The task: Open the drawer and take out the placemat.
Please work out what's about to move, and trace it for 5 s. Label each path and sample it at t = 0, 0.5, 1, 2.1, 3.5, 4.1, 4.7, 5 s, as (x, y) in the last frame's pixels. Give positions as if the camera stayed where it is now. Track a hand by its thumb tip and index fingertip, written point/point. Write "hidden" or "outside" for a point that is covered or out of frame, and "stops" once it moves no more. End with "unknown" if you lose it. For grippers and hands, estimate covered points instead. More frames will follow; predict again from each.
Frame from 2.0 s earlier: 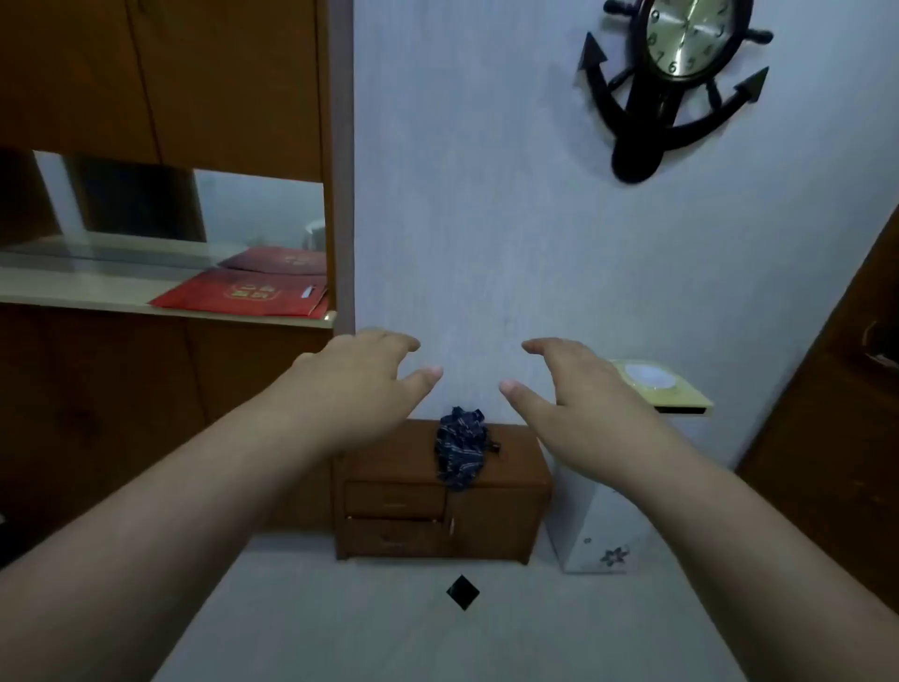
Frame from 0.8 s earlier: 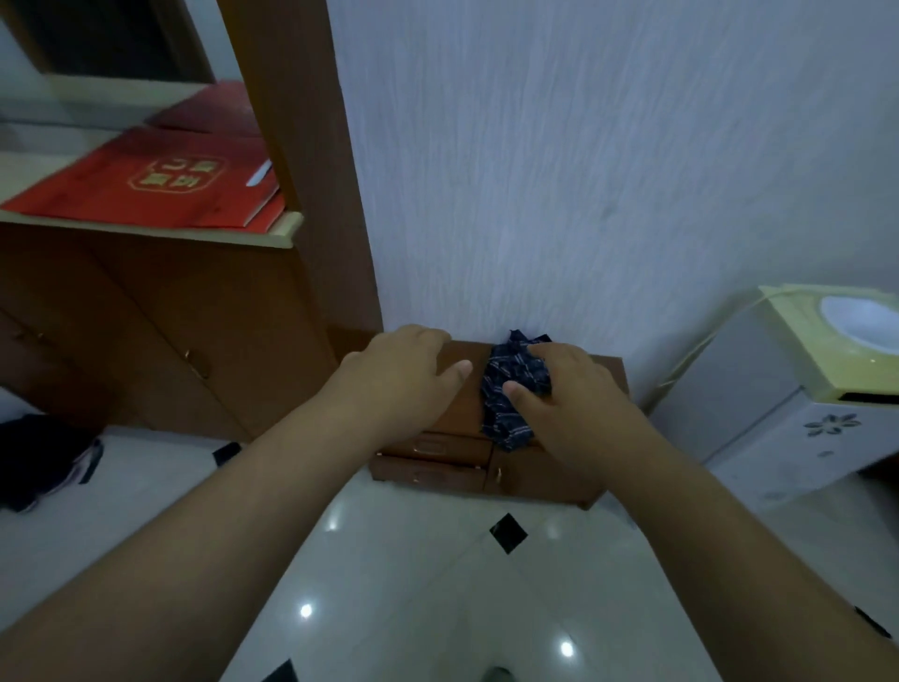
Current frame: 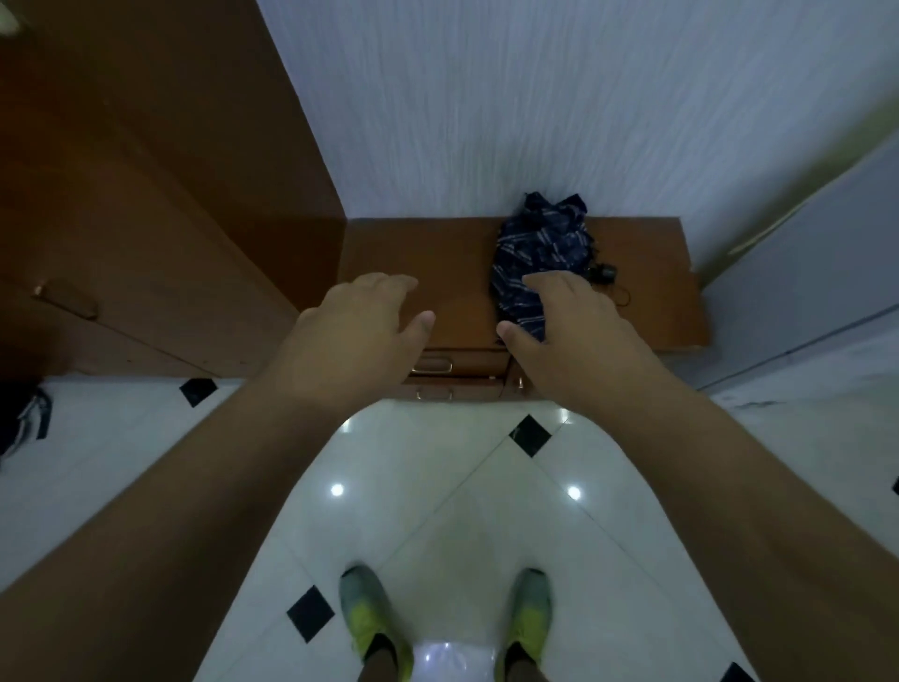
wooden drawer with metal handle: (442, 391) (442, 391) (442, 391) (437, 392) (431, 415) (429, 429) stops
left hand: (430, 310)/(413, 270) (407, 364)/(400, 347) (423, 396)/(417, 378) (429, 404)/(421, 377) (421, 432)/(417, 401) (413, 445)/(417, 416) (409, 425)/(402, 412) (403, 421)/(395, 416)
right hand: (499, 322)/(528, 271) (459, 379)/(476, 348) (452, 402)/(462, 377) (455, 409)/(465, 379) (456, 439)/(469, 403) (460, 450)/(469, 416) (458, 424)/(466, 407) (453, 422)/(461, 408)

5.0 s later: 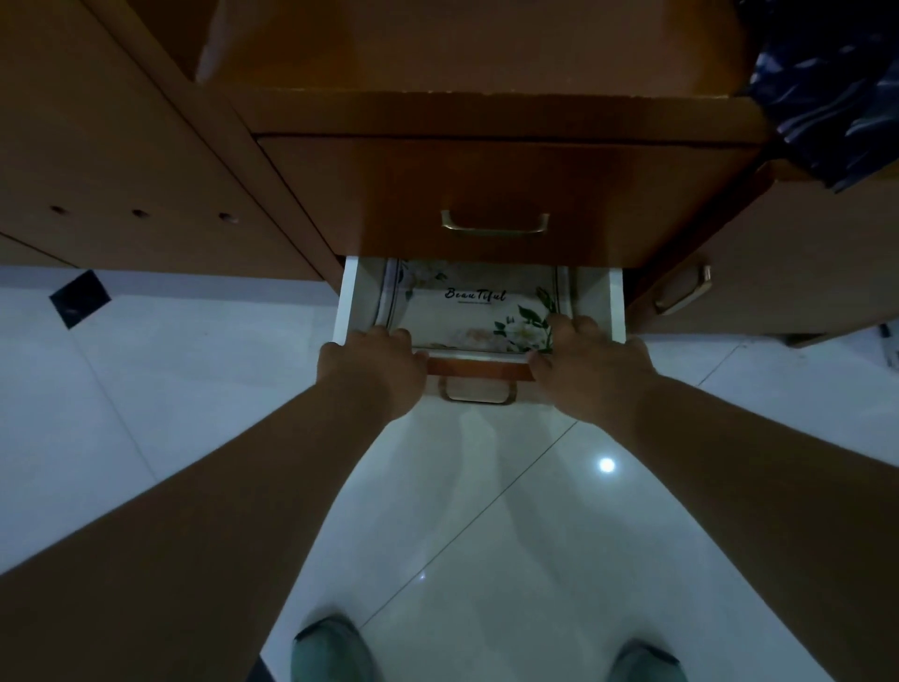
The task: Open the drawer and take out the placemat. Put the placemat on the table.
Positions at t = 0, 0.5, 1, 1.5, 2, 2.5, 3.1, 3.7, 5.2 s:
white floral "Beautiful" placemats: (475, 300) (475, 300) (472, 293) (473, 292) (474, 283) (481, 301) (494, 317) (502, 330) hidden
left hand: (417, 357)/(400, 349) (411, 363)/(397, 358) (436, 360)/(426, 360) (490, 362)/(489, 362) (507, 340)/(505, 328) (475, 358)/(495, 358) (398, 353)/(395, 338) (393, 350)/(396, 329) unknown
right hand: (532, 364)/(542, 338) (516, 344)/(526, 337) (542, 333)/(536, 330) (544, 329)/(539, 299) (544, 279)/(548, 275) (543, 333)/(543, 316) (549, 359)/(558, 302) (574, 366)/(568, 315) unknown

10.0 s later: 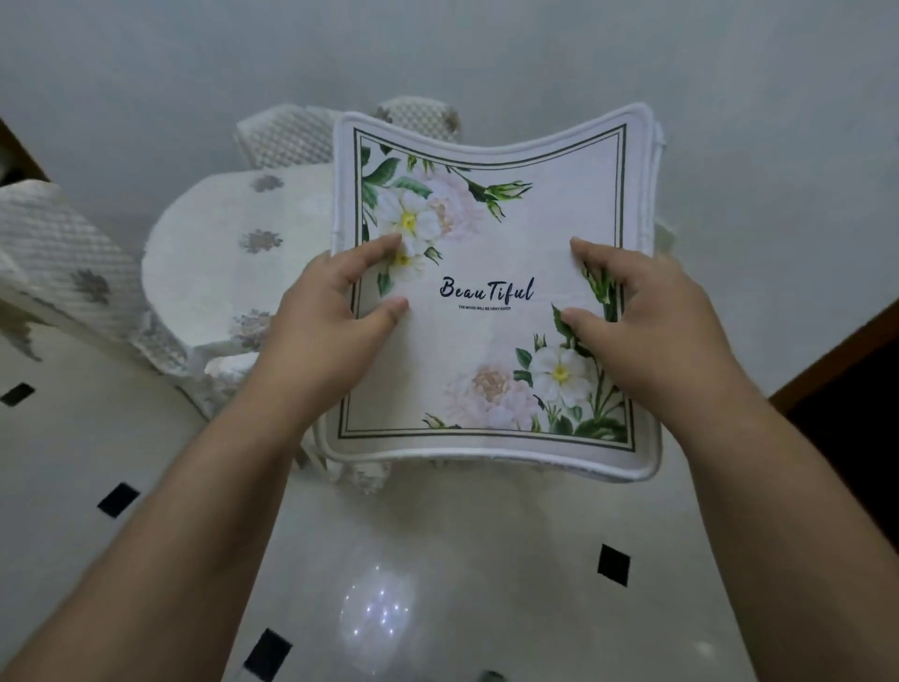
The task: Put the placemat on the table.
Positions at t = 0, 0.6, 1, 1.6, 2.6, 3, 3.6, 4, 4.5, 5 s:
white floral "Beautiful" placemats: (487, 294) (388, 219) (337, 170) (349, 131) (390, 149) (396, 195) (396, 214) stops
left hand: (402, 296)/(397, 230) (320, 218)/(307, 173) (274, 163)/(267, 123) (293, 123)/(294, 85) (352, 147)/(355, 118) (363, 197)/(359, 178) (381, 246)/(362, 233) (375, 252)/(361, 240) (367, 250)/(359, 245) (361, 248)/(359, 242)
right hand: (568, 308)/(576, 229) (438, 211)/(436, 158) (375, 163)/(374, 119) (388, 124)/(385, 87) (422, 142)/(418, 123) (434, 190)/(422, 175) (425, 244)/(435, 227) stops

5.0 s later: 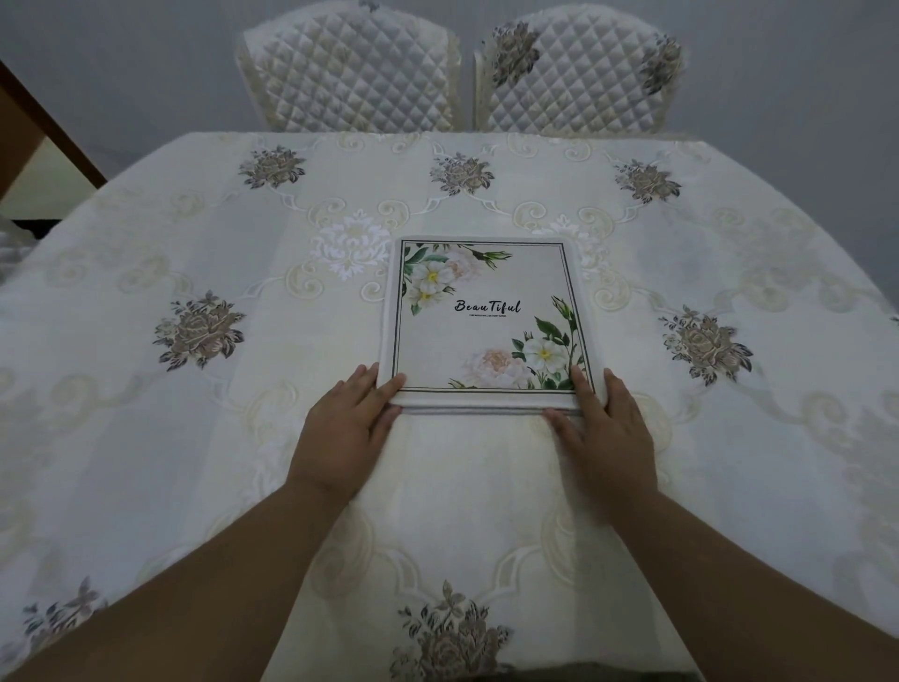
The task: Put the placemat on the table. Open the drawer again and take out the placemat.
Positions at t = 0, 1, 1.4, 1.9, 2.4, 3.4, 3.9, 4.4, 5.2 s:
left hand: (391, 405)/(396, 377) (403, 424)/(413, 394) (425, 425)/(419, 395) (534, 472)/(468, 352) unknown
right hand: (553, 411)/(580, 369) (562, 419)/(576, 378) (561, 412)/(576, 384) (750, 420)/(749, 319) unknown

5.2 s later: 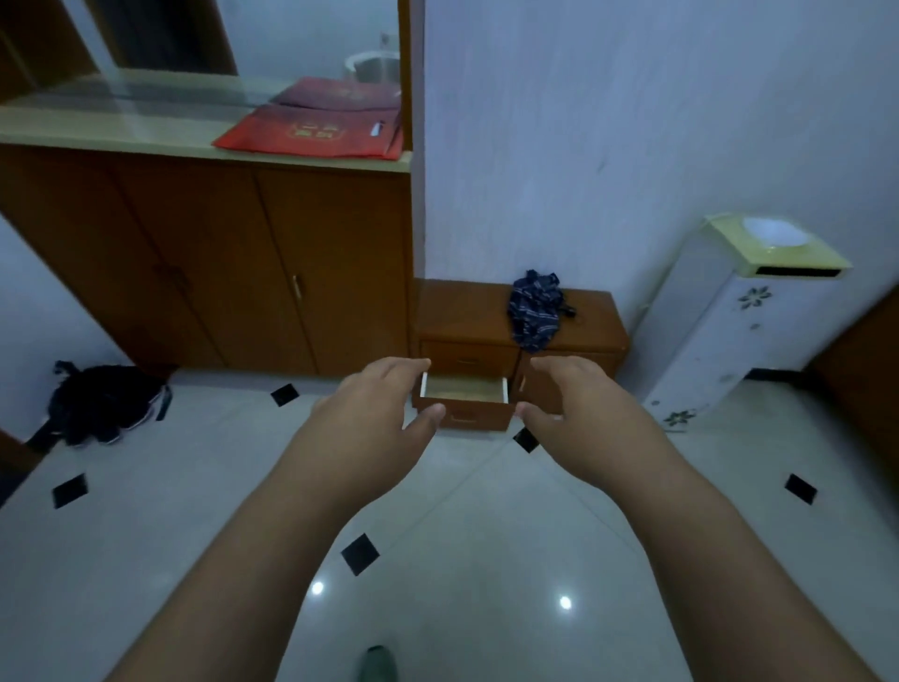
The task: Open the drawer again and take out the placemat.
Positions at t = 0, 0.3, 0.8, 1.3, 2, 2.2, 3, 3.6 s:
left hand: (445, 397)/(430, 345) (424, 335)/(419, 297) (484, 278)/(475, 258) (508, 252)/(498, 240) (494, 256)/(489, 249) (492, 274)/(487, 267) (471, 369)/(468, 352) (466, 381)/(464, 363)
right hand: (517, 398)/(533, 348) (497, 337)/(518, 303) (531, 286)/(545, 267) (529, 258)/(537, 243) (511, 261)/(520, 251) (510, 284)/(513, 276) (482, 372)/(479, 356) (479, 383)/(473, 364)

